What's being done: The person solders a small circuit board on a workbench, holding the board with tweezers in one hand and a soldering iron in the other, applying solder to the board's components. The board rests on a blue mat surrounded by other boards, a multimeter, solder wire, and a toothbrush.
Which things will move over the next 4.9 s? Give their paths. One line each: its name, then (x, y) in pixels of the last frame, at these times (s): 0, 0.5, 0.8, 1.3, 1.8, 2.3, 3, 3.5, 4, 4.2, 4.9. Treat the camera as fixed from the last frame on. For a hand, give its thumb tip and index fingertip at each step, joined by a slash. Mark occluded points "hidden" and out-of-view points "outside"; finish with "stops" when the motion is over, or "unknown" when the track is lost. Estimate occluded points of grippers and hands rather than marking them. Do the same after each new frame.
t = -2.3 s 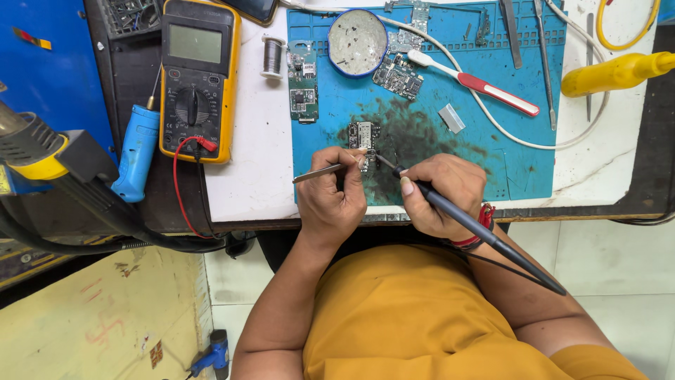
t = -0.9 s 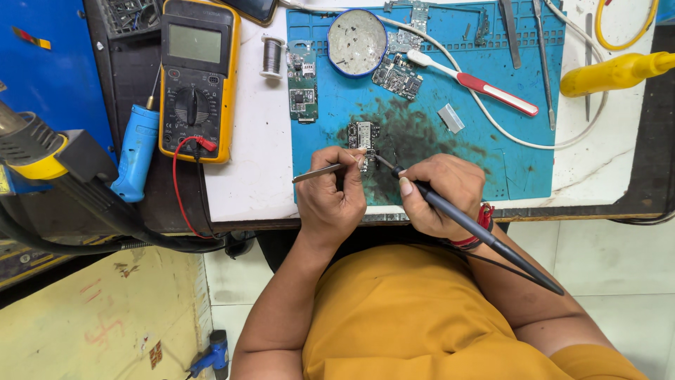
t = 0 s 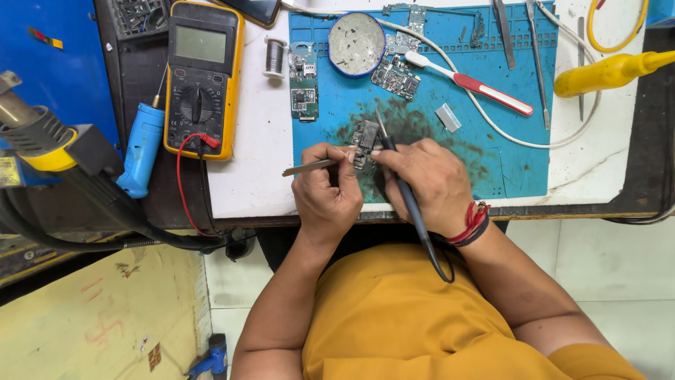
dark grey soldering iron: (409, 198) (452, 206) (473, 220) (467, 213) (462, 215) (463, 215) (465, 217) (462, 216) (460, 214) (460, 215) (448, 201)
right hand: (389, 169)/(378, 152) (402, 177)/(411, 159) (407, 179)/(414, 179) (398, 174)/(406, 175) (397, 175)/(405, 176) (397, 175)/(404, 177) (398, 176)/(406, 178) (408, 179)/(413, 173) (404, 179)/(409, 174) (404, 180)/(409, 175) (411, 168)/(422, 160)

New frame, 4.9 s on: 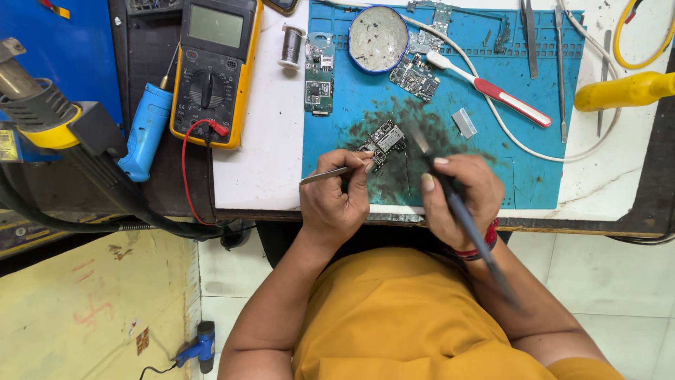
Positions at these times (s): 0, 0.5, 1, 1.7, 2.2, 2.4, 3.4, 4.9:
dark grey soldering iron: (461, 212) (478, 225) (471, 226) stops
right hand: (425, 175)/(437, 167) (417, 183)/(422, 183) (408, 181)/(416, 180) stops

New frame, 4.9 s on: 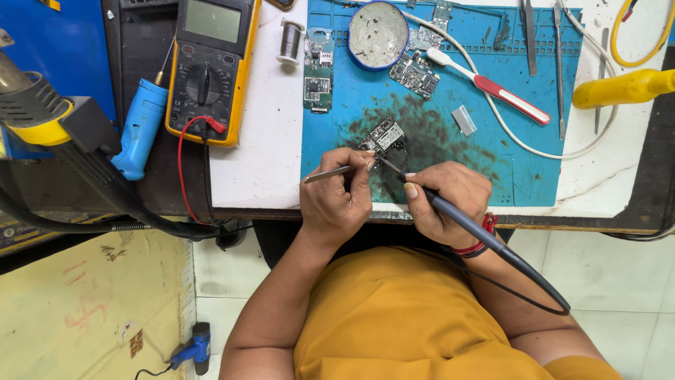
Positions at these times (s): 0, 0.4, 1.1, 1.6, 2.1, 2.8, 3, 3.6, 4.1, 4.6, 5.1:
dark grey soldering iron: (470, 225) (471, 225) (435, 204) (422, 195) (435, 199) (433, 193) (436, 195) (452, 195) (482, 209) (480, 210) (476, 212)
metal tweezers: (339, 170) (338, 171) (334, 168) (331, 164) (319, 48) (317, 51) (310, 53) (304, 147) (323, 162) (334, 165) (332, 163)
small black circuit board: (382, 140) (382, 140) (381, 142) (372, 147) (375, 148) (375, 148) (375, 148) (375, 148) (371, 146) stops
left hand: (368, 159)/(357, 161) (368, 159)/(357, 159) (366, 159)/(354, 158) (367, 156)/(354, 151) (357, 40)/(349, 37) (354, 41)/(350, 39) (349, 43)/(345, 40) (347, 139)/(338, 133) (361, 156)/(350, 151) stops
right hand: (408, 180)/(416, 177) (407, 180)/(415, 177) (408, 165)/(409, 153) (402, 169)/(399, 142) (402, 177)/(414, 147) (399, 174)/(410, 142) (403, 174)/(421, 138) (419, 165)/(430, 142) (428, 172)/(427, 166) (422, 172)/(424, 172) (418, 175)/(422, 174)

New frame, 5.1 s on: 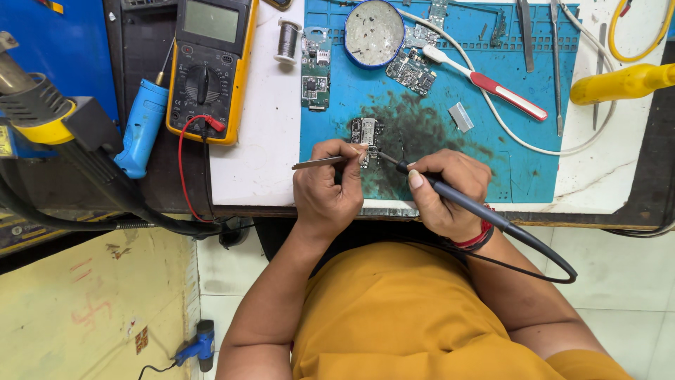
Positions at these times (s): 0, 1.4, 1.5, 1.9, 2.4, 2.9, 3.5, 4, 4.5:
dark grey soldering iron: (471, 207) (426, 190) (453, 213) (463, 216) stops
right hand: (413, 171)/(417, 170) (395, 164)/(409, 139) (403, 167)/(410, 152) (405, 172)/(412, 170) stops

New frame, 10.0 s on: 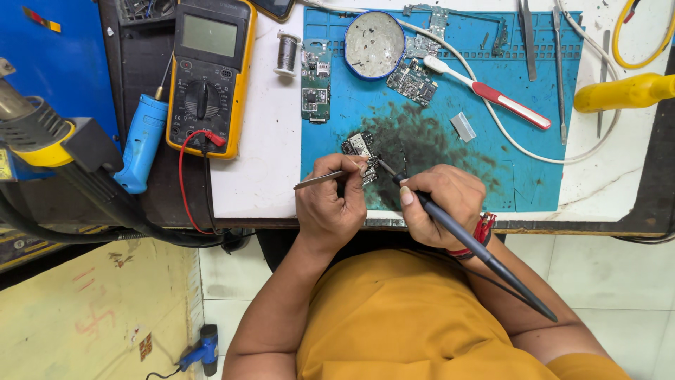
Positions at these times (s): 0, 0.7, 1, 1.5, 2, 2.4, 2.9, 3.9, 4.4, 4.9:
dark grey soldering iron: (462, 234) (461, 234) (465, 236) (416, 209) (430, 205) (480, 235) (468, 235) (466, 236) (464, 236) (469, 239)
small black circuit board: (361, 156) (361, 158) (362, 158) (363, 159) (372, 152) (372, 164) stops
right hand: (407, 185)/(413, 184) (407, 186)/(412, 185) (407, 188)/(412, 186) (394, 178)/(390, 159) (397, 185)/(416, 158) (412, 189)/(419, 188) (402, 193)/(408, 192) stops

